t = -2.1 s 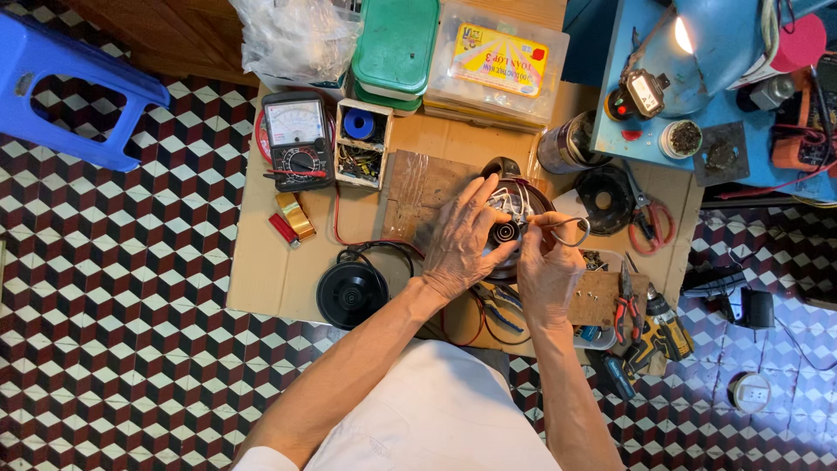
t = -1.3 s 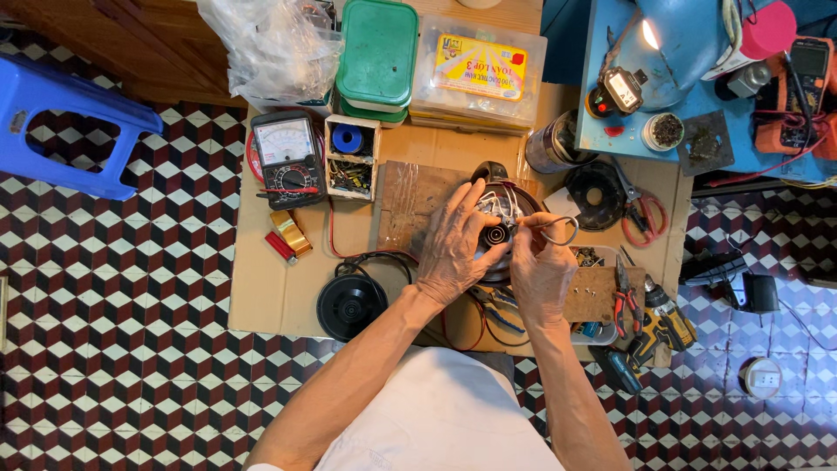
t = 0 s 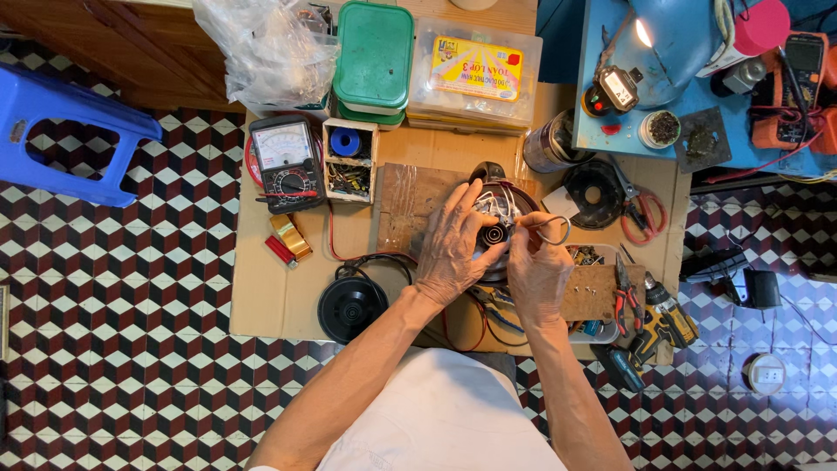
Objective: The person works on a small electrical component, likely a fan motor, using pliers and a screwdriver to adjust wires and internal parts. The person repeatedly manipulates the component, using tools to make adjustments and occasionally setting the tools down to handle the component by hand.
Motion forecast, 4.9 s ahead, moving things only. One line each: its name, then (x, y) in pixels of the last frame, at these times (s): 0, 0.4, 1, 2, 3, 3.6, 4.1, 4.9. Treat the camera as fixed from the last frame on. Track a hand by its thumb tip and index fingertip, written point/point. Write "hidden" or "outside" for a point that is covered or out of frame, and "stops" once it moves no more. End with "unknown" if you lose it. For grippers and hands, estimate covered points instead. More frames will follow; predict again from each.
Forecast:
round black kettle connector with white wires: (492, 234) (493, 235) (491, 234) (491, 234) (491, 234) (490, 234) (490, 235) (480, 206)
looped silver wire: (560, 230) (559, 231) (553, 230) (551, 231) (556, 230) (558, 231) (616, 244) (578, 206)
left hand: (502, 247)/(490, 221) (503, 246)/(489, 220) (500, 247)/(488, 221) (502, 246)/(489, 220) (500, 246)/(487, 220) (499, 247)/(487, 217) (506, 251)/(490, 220) (470, 182)/(474, 196)
right hand: (521, 226)/(525, 222) (519, 225)/(523, 221) (521, 223)/(525, 222) (519, 224)/(523, 220) (519, 226)/(521, 221) (517, 225)/(521, 223) (551, 227)/(555, 226) (551, 235)/(537, 229)

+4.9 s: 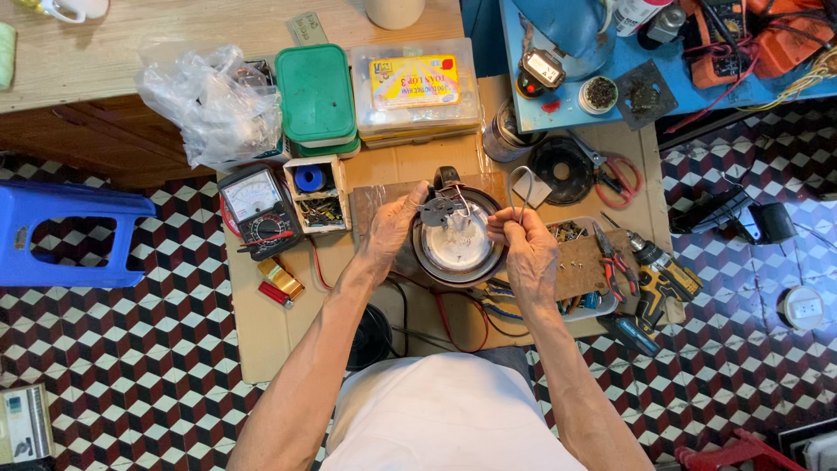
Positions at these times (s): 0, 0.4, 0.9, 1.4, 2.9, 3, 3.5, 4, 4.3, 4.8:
round black kettle connector with white wires: (438, 209) (433, 201) (439, 207) (456, 229) (450, 213) (455, 219) (453, 225) (444, 222) (443, 221) (438, 234)
looped silver wire: (524, 186) (515, 179) (532, 160) (527, 185) hidden hidden (486, 228) stops
left hand: (419, 190)/(434, 202) (417, 180)/(430, 205) (422, 183)/(426, 208) (455, 232)/(445, 218) (450, 224)/(435, 213) (461, 231)/(444, 210) (463, 240)/(443, 216) (457, 234)/(434, 214) (452, 229)/(433, 214) (431, 228)/(419, 226)
right hand: (511, 220)/(497, 218) (501, 216)/(492, 209) (519, 197)/(510, 189) (524, 219)/(513, 216) (469, 236)/(471, 222) (472, 238)/(472, 221) (556, 120)/(559, 121) (576, 116)/(577, 111) (614, 212)/(607, 214) (504, 310)/(501, 302)

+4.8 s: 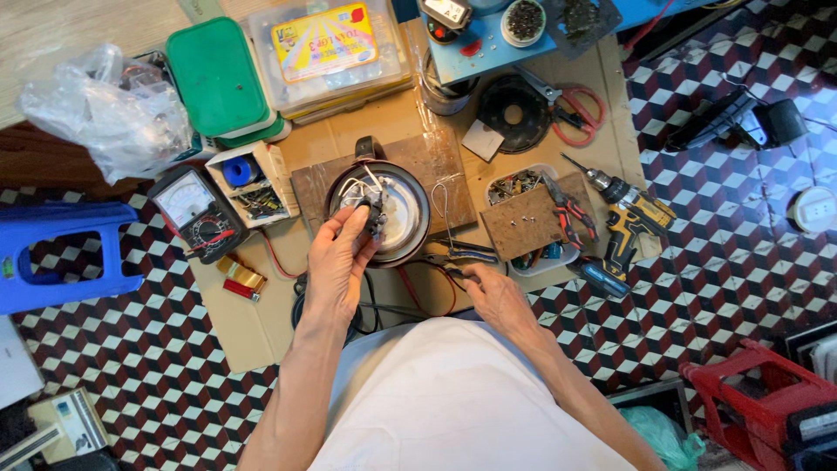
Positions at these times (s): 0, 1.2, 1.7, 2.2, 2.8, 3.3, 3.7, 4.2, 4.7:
round black kettle connector with white wires: (373, 216) (372, 217) (375, 219) (381, 208) (385, 209) (376, 211) (365, 212) (358, 206) (354, 210)
upturned brown electric kettle: (379, 212) (379, 212) (379, 212) (379, 212) (379, 212) (376, 217) (365, 215) (357, 215) (351, 219)
red and black pliers: (566, 209) (566, 209) (566, 209) (566, 209) (566, 209) (566, 209) (571, 205) (512, 250) (447, 268)
left hand: (358, 214)/(355, 208) (367, 221)/(358, 206) (370, 228)/(358, 205) (371, 217)/(367, 204) (379, 218)/(379, 207) (375, 217)/(370, 205) (364, 220)/(354, 208) (358, 214)/(344, 207) (354, 216)/(339, 210)
right hand: (469, 280)/(470, 271) (441, 241)/(446, 240) (445, 242)/(438, 235) (444, 224)/(442, 218) (447, 226)/(441, 232) (505, 224)/(516, 203) (555, 218)/(584, 194) (506, 265)/(517, 245) (481, 276)/(483, 273)

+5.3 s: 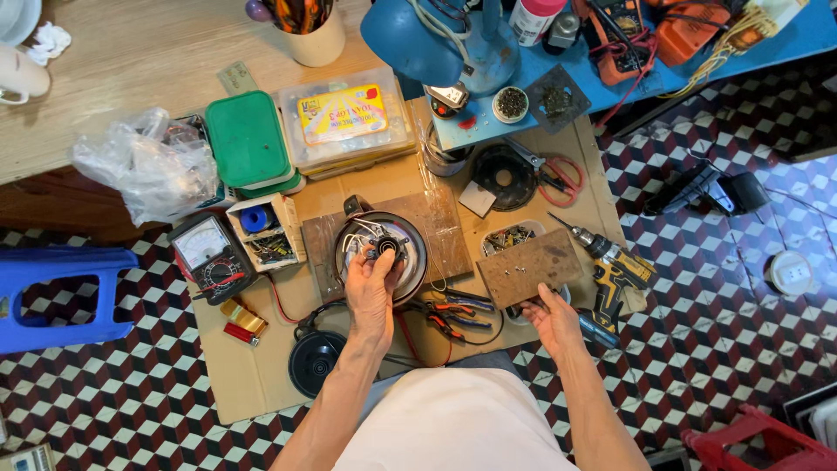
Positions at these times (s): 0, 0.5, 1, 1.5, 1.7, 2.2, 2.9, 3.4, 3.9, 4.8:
small brown board with screws: (530, 268) (531, 268) (531, 262) (535, 236) (526, 210) (459, 196) (464, 187) (465, 172) (436, 127) (429, 142)
right hand: (542, 288)/(536, 289) (570, 256)/(577, 254) (567, 263)/(560, 258) (577, 240)/(565, 238) (566, 217)/(557, 215) (495, 209)/(494, 209) (507, 203)/(507, 208) (516, 181)/(508, 177) (503, 135)/(498, 131) (565, 253)/(563, 254)

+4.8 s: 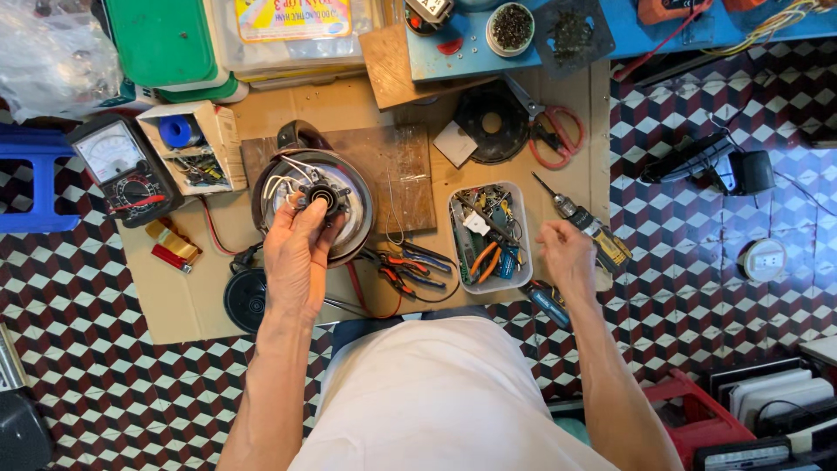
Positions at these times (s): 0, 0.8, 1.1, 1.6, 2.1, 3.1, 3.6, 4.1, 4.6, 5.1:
round black kettle connector with white wires: (322, 198) (339, 190) (337, 187) (333, 185) (332, 187) (331, 188) (333, 188) (330, 187) (326, 182) (322, 181)
thin dark metal file: hidden (517, 226) (511, 192) (385, 228) (397, 236) (392, 227) stops
left hand: (315, 205)/(305, 192) (331, 197)/(330, 187) (329, 190)/(331, 184) (325, 191)/(325, 186) (322, 191)/(324, 185) (321, 189)/(326, 185) (323, 190)/(327, 188) (319, 186)/(326, 184) (317, 182)/(326, 179) (312, 183)/(321, 178)
right hand: (543, 225)/(541, 225) (535, 243)/(536, 235) (586, 134)/(586, 145) (375, 226)/(365, 213) (376, 208)/(363, 203) (375, 213)/(370, 202) (373, 210)/(363, 206) (371, 205)/(362, 206) (363, 202)/(354, 206) (364, 199)/(352, 198)

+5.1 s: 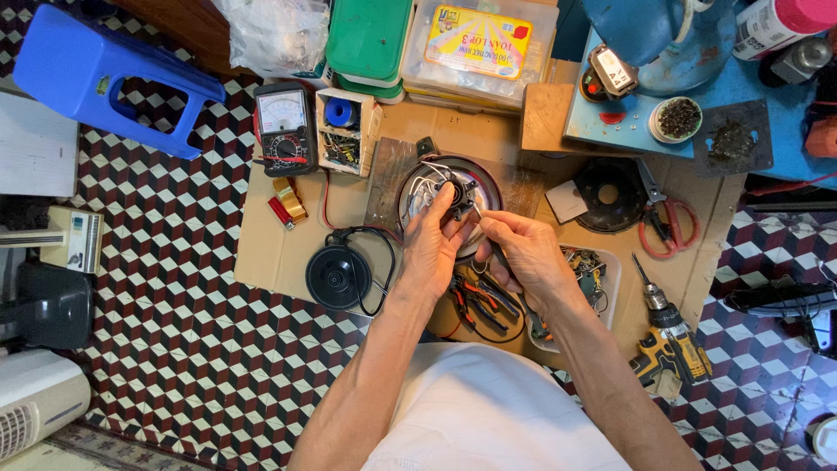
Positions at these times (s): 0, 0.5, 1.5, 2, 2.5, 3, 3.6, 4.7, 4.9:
thin dark metal file: (498, 254) (499, 253) (486, 221) (489, 240) (491, 244) (473, 216) (488, 244) (480, 222) (486, 247)
right hand: (489, 221)/(474, 216) (489, 221)/(475, 215) (483, 218)/(471, 217) (484, 219)/(467, 229) (483, 219)/(468, 227) (475, 225)/(484, 228) (477, 219)/(466, 228) (475, 216)/(470, 227) (476, 217)/(463, 231)

